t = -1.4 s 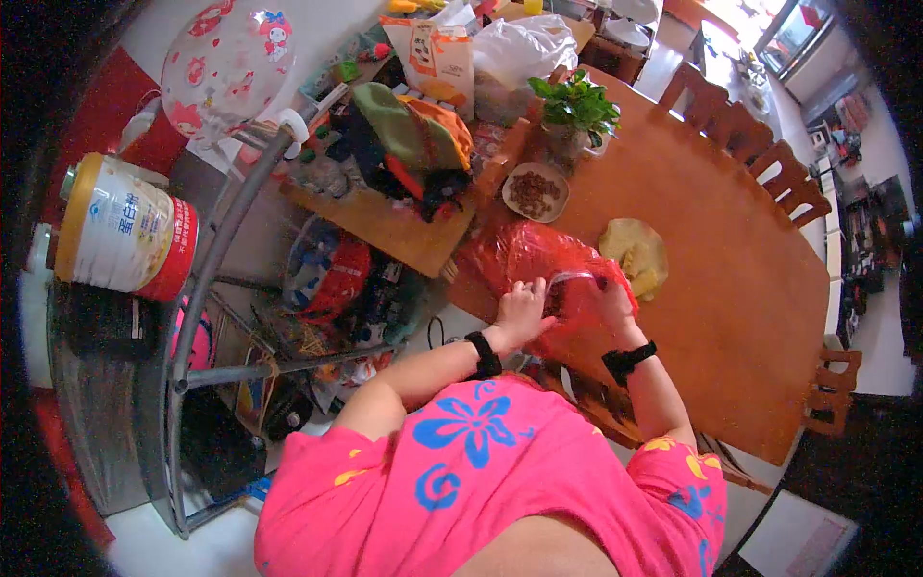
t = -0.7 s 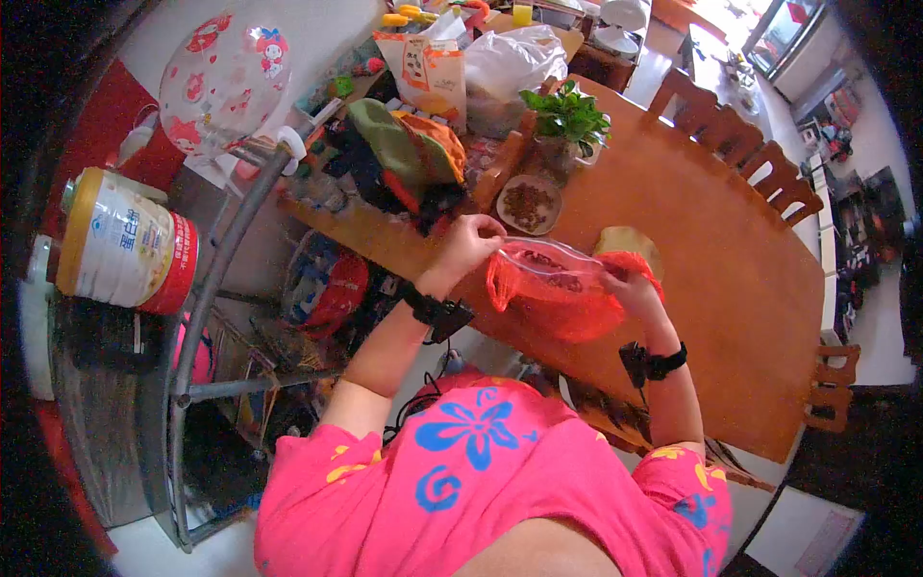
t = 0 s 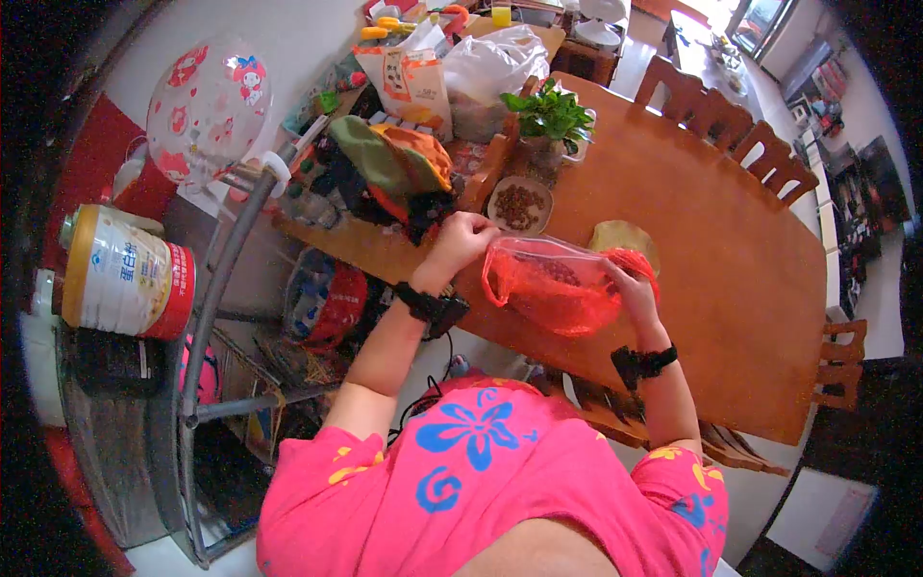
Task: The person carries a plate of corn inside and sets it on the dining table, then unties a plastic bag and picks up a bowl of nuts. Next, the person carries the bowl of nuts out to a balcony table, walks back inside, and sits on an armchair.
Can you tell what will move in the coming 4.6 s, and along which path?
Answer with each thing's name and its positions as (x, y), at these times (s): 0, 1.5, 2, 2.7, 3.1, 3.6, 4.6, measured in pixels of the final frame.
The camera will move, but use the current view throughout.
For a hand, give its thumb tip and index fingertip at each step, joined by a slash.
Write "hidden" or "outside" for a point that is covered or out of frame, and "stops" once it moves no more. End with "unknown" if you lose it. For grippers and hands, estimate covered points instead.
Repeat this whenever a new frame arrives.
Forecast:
clear zip bag of nuts: (549, 268) (579, 276) (565, 271) (554, 260) (557, 264) (540, 266) (522, 269)
left hand: (498, 231)/(497, 231) (573, 258)/(566, 257) (536, 246)/(533, 245) (500, 236)/(496, 225) (505, 234)/(503, 230) (511, 245)/(509, 239) (508, 244)/(505, 244)
right hand: (607, 258)/(602, 259) (606, 263)/(607, 264) (612, 256)/(612, 255) (615, 253)/(613, 253) (619, 251)/(609, 257) (536, 254)/(541, 235) (521, 248)/(531, 247)

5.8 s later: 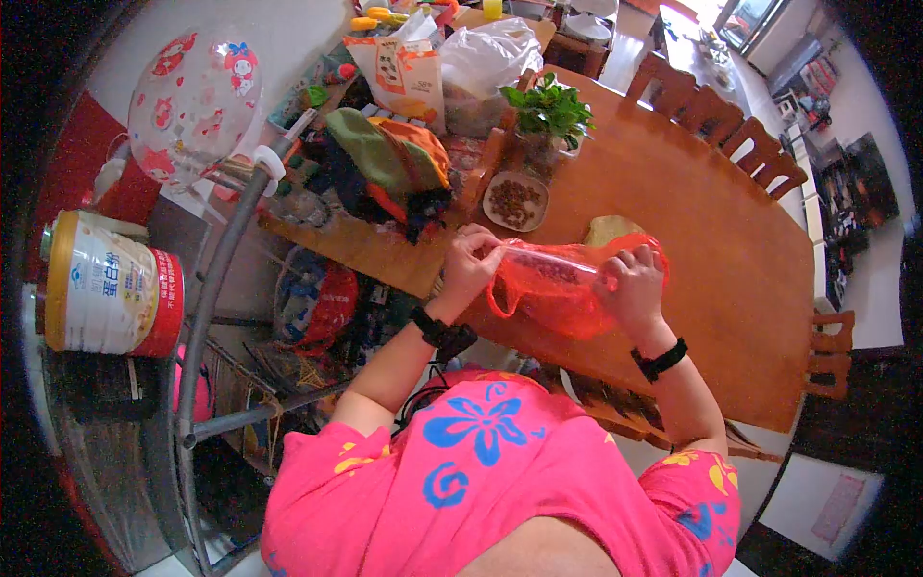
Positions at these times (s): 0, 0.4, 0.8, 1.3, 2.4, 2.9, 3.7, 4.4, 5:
red plastic bag: (568, 297) (569, 298) (573, 297) (574, 299) (553, 298) (548, 296) (546, 286) (556, 297) (554, 296)
left hand: (502, 245)/(499, 245) (502, 243)/(498, 245) (505, 244)/(502, 244) (505, 258)/(495, 248) (571, 235)/(576, 243) (555, 266)/(558, 263) (500, 278)/(498, 275) (558, 264)/(560, 267) (566, 251)/(560, 241)
right hand: (600, 271)/(611, 267) (620, 278)/(627, 273) (626, 286)/(632, 282) (665, 266)/(675, 257) (583, 247)/(578, 235) (590, 270)/(590, 265) (603, 252)/(603, 248) (595, 254)/(599, 249) (600, 225)/(599, 210)

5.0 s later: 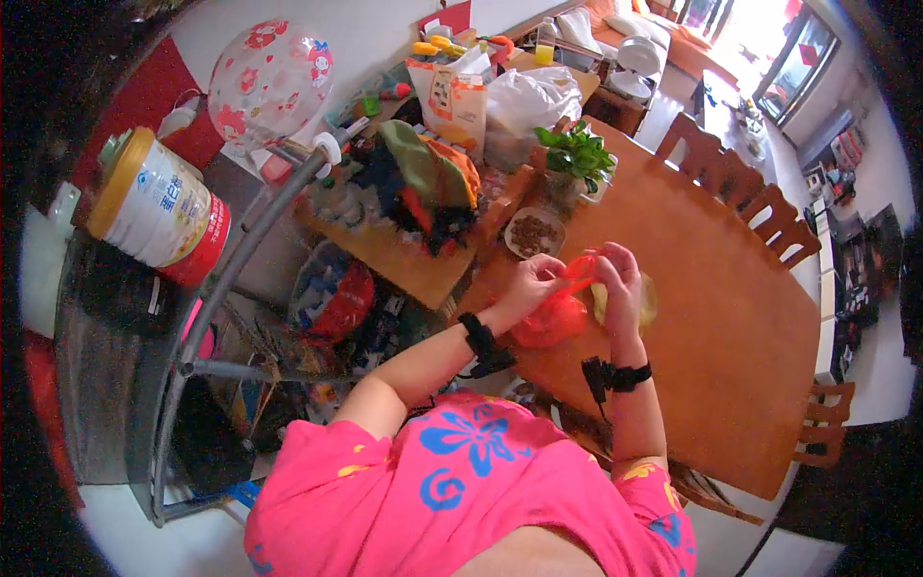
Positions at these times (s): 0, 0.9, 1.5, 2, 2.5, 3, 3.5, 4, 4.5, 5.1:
red plastic bag: (552, 314) (434, 288) (391, 241) (379, 229) (378, 228) (377, 242) (374, 230) stops
piece of corn on the cob: hidden hidden hidden hidden hidden (620, 305) (620, 305) (625, 300) (633, 290) (649, 277)
left hand: (569, 276)/(565, 267) (420, 302)/(402, 262) (356, 241)/(349, 203) (362, 231)/(349, 198) (358, 230)/(340, 199) (360, 244)/(344, 211) (374, 249)/(351, 229) (536, 250)/(528, 257) (534, 265)/(528, 268) (601, 288)/(613, 262)
right hand: (601, 254)/(602, 242) (375, 172)/(376, 147) (313, 106)/(319, 86) (290, 143)/(288, 126) (285, 144)/(286, 128) (464, 281)/(469, 273) (626, 334)/(634, 335) (623, 302)/(640, 300) (632, 294)/(643, 297) (653, 317)/(673, 290)

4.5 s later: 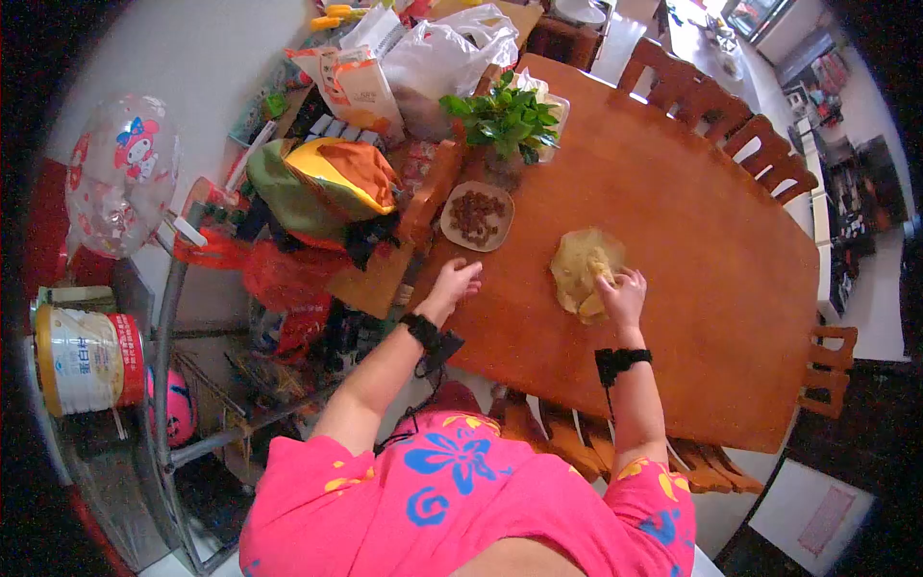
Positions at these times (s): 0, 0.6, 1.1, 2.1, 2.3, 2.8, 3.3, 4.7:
square bowl of nuts: (477, 216) (477, 216) (477, 216) (476, 217) (477, 217) (513, 235) (556, 423) (768, 538)
yellow scalloped plate: (588, 273) (588, 273) (588, 273) (589, 239) (603, 222) (612, 220) stops
piece of corn on the cob: (601, 270) (585, 356) (601, 271) (605, 238) (605, 238) (605, 238) (605, 238) hidden
left hand: (477, 258)/(473, 258) (518, 366)/(540, 315) (475, 347)/(479, 333) (470, 233)/(463, 228) (469, 232)/(456, 221) (483, 249)/(477, 223) (518, 428)/(542, 385) (775, 537)/(781, 525)
right hand: (600, 274)/(615, 273) (595, 397)/(625, 365) (589, 277)/(613, 274) (608, 277)/(604, 277) (618, 259)/(614, 259) (656, 308)/(650, 304) (650, 512)/(652, 503) (741, 574)/(737, 573)

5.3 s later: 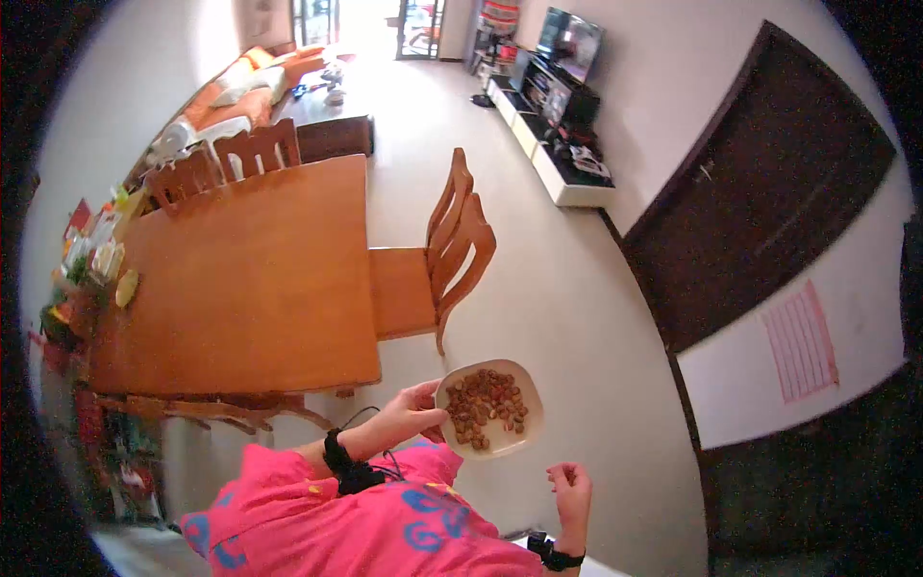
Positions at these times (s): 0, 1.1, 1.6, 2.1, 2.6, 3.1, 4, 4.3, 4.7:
square bowl of nuts: (489, 408) (584, 153) (528, 96) (501, 59) (465, 42) (446, 28) (410, 14) (397, 14) (383, 13)
left hand: (448, 409)/(459, 383) (576, 156)/(565, 154) (523, 97)/(514, 98) (496, 58)/(490, 59) (462, 40)/(457, 43) (443, 26)/(439, 28) (407, 13)/(403, 15) (395, 13)/(392, 15) (381, 12)/(379, 14)
right hand: (555, 463)/(556, 466) (606, 183)/(606, 187) (548, 125)/(548, 128) (525, 71)/(525, 72) outside outside outside (418, 17)/(419, 18) (396, 15)/(396, 16)

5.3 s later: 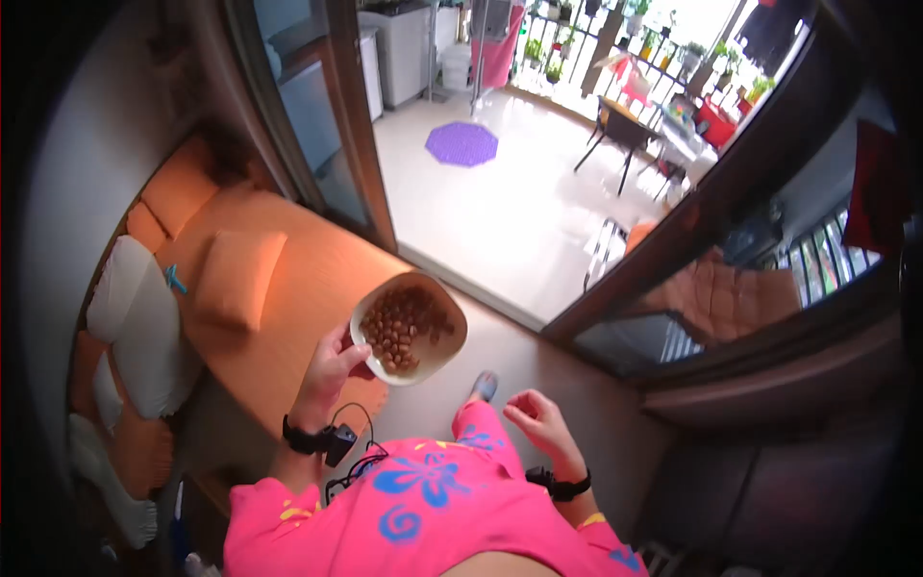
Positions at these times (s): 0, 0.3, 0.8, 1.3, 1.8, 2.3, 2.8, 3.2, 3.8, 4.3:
square bowl of nuts: (408, 327) (480, 235) (542, 135) (599, 114) (654, 108) (701, 123) (711, 151) (699, 155) (699, 144) hidden
left hand: (367, 343)/(376, 320) (459, 228)/(462, 215) (529, 114)/(529, 110) (594, 94)/(590, 95) (629, 84)/(623, 86) (646, 84)/(641, 86) (656, 94)/(648, 95) (660, 95)/(652, 97) (650, 90)/(643, 92) (611, 69)/(602, 71)
right hand: (509, 403)/(513, 400) (549, 271)/(550, 272) (577, 130)/(571, 133) (624, 115)/(620, 116) (667, 110)/(665, 112) (702, 126)/(701, 127) (711, 155)/(709, 156) (703, 160)/(702, 160) (709, 147)/(709, 150) (630, 76)/(628, 76)

